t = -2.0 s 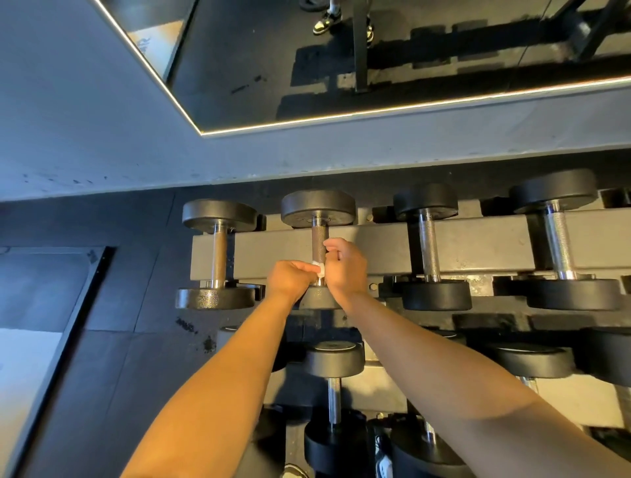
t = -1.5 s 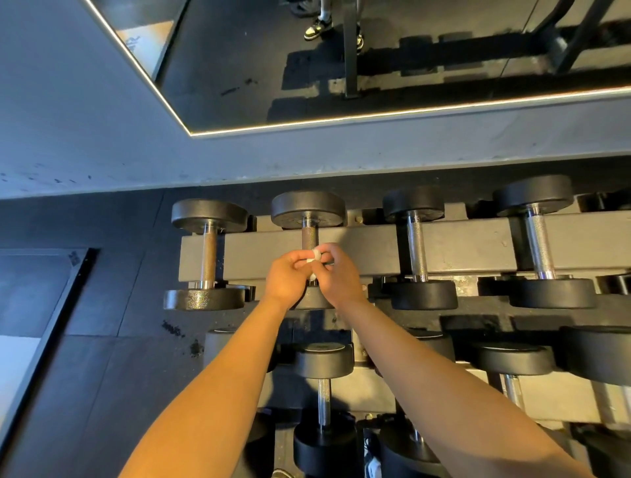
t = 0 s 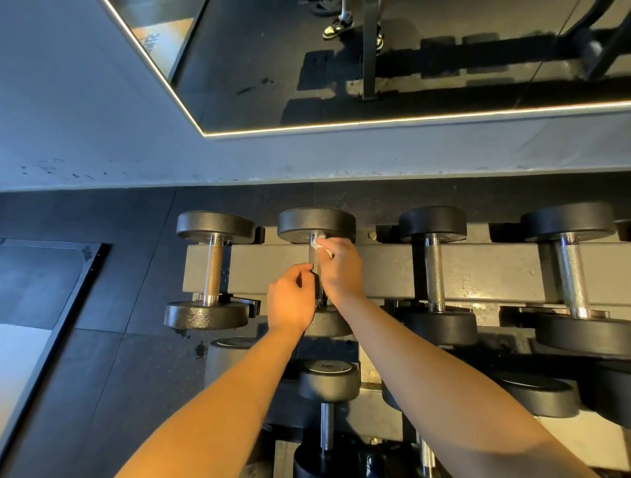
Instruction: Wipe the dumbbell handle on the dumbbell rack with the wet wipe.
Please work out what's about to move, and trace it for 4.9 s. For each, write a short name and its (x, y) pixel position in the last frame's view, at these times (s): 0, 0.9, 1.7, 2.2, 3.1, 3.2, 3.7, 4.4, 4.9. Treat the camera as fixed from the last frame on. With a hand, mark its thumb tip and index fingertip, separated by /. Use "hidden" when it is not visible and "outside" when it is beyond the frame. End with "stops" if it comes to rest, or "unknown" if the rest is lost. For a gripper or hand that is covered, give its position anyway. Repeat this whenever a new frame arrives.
white wet wipe: (319, 246) (323, 282) (322, 289) (328, 281) (339, 273) (336, 272) (331, 268) (330, 269) (326, 249)
left hand: (305, 269)/(313, 264) (303, 269)/(315, 264) (305, 279)/(320, 278) (305, 280)/(316, 272) (306, 279)/(314, 273) (307, 278)/(313, 270) (312, 275)/(314, 268) (308, 277)/(312, 269) (307, 276)/(309, 266)
right hand: (323, 248)/(317, 244) (324, 276)/(319, 270) (325, 287)/(324, 287) (328, 277)/(326, 273) (332, 277)/(334, 266) (334, 270)/(335, 262) (325, 268)/(330, 261) (324, 268)/(328, 263) (321, 253)/(320, 242)

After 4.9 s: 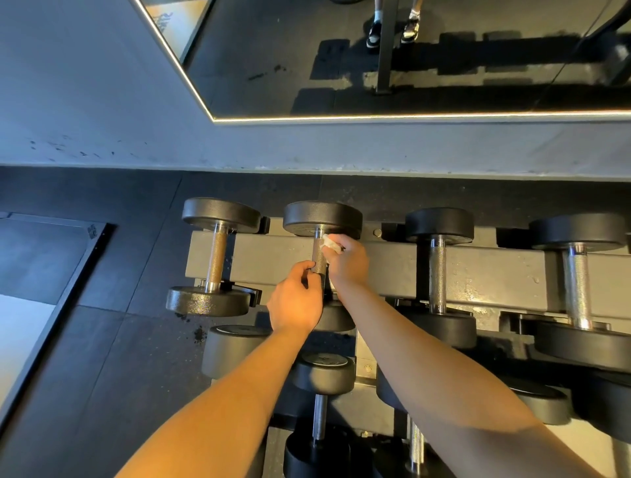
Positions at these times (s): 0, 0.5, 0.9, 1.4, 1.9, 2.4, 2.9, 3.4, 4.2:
white wet wipe: (330, 243) (327, 253) (334, 272) (333, 274) (333, 265) (327, 237) (334, 254) (326, 251) (319, 292)
left hand: (310, 270)/(312, 260) (310, 270)/(311, 261) (310, 270)/(312, 262) (311, 270)/(313, 262) (311, 271)/(312, 262) (311, 270)/(313, 262) (311, 271)/(313, 263) (310, 271)/(311, 261) (293, 289)/(303, 278)
right hand: (325, 248)/(325, 236) (331, 247)/(326, 249) (334, 268)/(335, 258) (336, 268)/(341, 252) (335, 255)/(327, 247) (333, 238)/(336, 235) (337, 251)/(341, 249) (329, 251)/(330, 243) (323, 293)/(326, 287)

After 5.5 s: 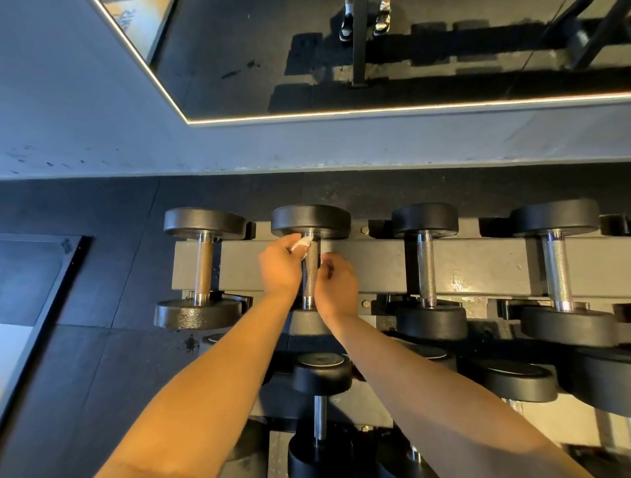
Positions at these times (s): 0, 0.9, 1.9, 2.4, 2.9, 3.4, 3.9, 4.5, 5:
white wet wipe: (301, 243) (314, 255) (312, 299) (316, 431) outside outside (319, 459) (317, 402) (310, 397)
left hand: (300, 242)/(304, 237) (309, 258)/(317, 251) (308, 304)/(312, 296) (303, 431)/(312, 418) outside outside (308, 456)/(305, 441) (309, 399)/(312, 390) (306, 398)/(312, 390)
right hand: (327, 263)/(322, 256) (329, 264)/(318, 265) (320, 302)/(316, 293) (330, 427)/(318, 416) outside outside (328, 451)/(327, 441) (324, 420)/(320, 416) (326, 421)/(322, 407)

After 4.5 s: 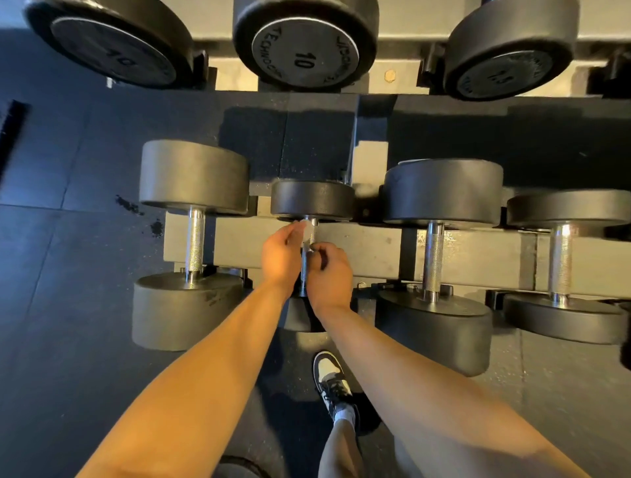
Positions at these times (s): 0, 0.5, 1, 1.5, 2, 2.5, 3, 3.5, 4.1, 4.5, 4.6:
white wet wipe: (308, 235) (298, 228) (298, 228) (310, 227) (309, 231) (305, 264) (315, 257) (316, 229) (316, 238) (315, 238) (312, 254)
left hand: (296, 228)/(301, 222) (293, 228)/(301, 221) (297, 231)/(305, 222) (300, 230)/(307, 223) (300, 232)/(309, 224) (301, 272)/(311, 264) (305, 267)/(311, 254) (298, 258)/(300, 246) stops
right hand: (315, 253)/(310, 250) (318, 253)/(314, 240) (317, 255)/(315, 240) (317, 254)/(315, 238) (317, 256)/(314, 241) (317, 266)/(309, 264) (319, 260)/(316, 253) (316, 231)/(314, 220) (313, 244)/(312, 234) (313, 245)/(311, 238) (314, 260)/(311, 254)

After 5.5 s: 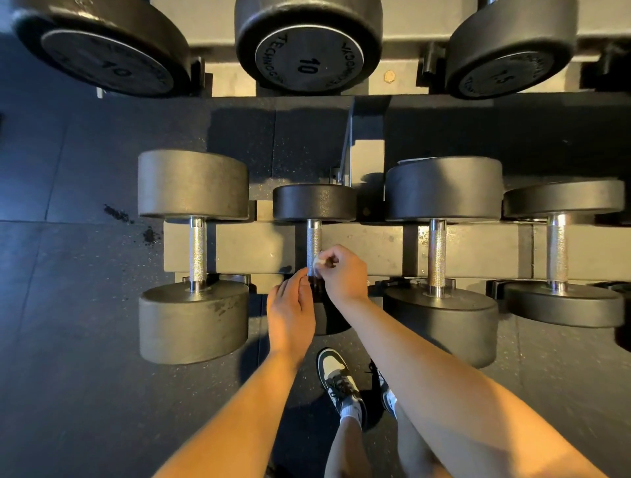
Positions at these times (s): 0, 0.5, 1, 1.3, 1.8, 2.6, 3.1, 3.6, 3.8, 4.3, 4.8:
white wet wipe: (319, 261) (325, 254) (323, 243) (327, 267) (325, 249) (320, 278) (301, 234) (314, 233) (318, 229) (314, 229) (315, 282)
left hand: (300, 281)/(303, 269) (302, 269)/(303, 260) (308, 261)/(305, 250) (306, 264)/(307, 252) (307, 266)/(305, 254) (303, 276)/(304, 266) (299, 237)/(302, 228) (310, 241)/(309, 231) (317, 237)/(316, 225) (311, 239)/(312, 229) (311, 284)/(312, 279)
right hand: (318, 263)/(318, 261) (322, 255)/(324, 253) (321, 242)/(322, 234) (328, 266)/(327, 257) (324, 252)/(325, 240) (320, 279)/(318, 271) (325, 253)/(320, 243) (327, 256)/(320, 246) (328, 256)/(323, 245) (330, 264)/(322, 257) (333, 279)/(327, 265)

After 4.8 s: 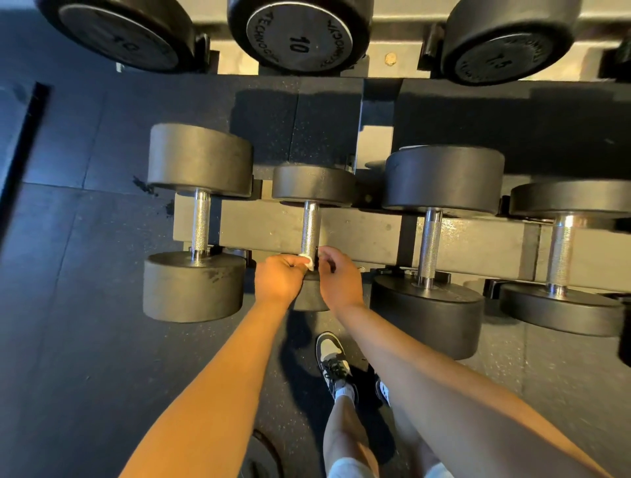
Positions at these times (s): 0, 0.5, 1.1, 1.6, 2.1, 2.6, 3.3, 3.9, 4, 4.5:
white wet wipe: (307, 261) (323, 244) (327, 238) (322, 254) (316, 239) (321, 249) (321, 246) (317, 243) (309, 243) (315, 219)
left hand: (302, 263)/(304, 258) (297, 254)/(300, 241) (296, 241)/(300, 231) (293, 244)/(300, 234) (294, 244)/(300, 235) (294, 244)/(299, 235) (294, 244)/(298, 235) (293, 245)/(299, 237) (293, 245)/(299, 236) (293, 243)/(297, 231)
right hand: (323, 260)/(319, 246) (327, 238)/(324, 231) (328, 238)/(330, 227) (320, 253)/(323, 252) (316, 240)/(316, 228) (328, 251)/(326, 246) (326, 236)/(325, 227) (323, 233)/(321, 228) (313, 236)/(310, 231) (310, 219)/(316, 208)

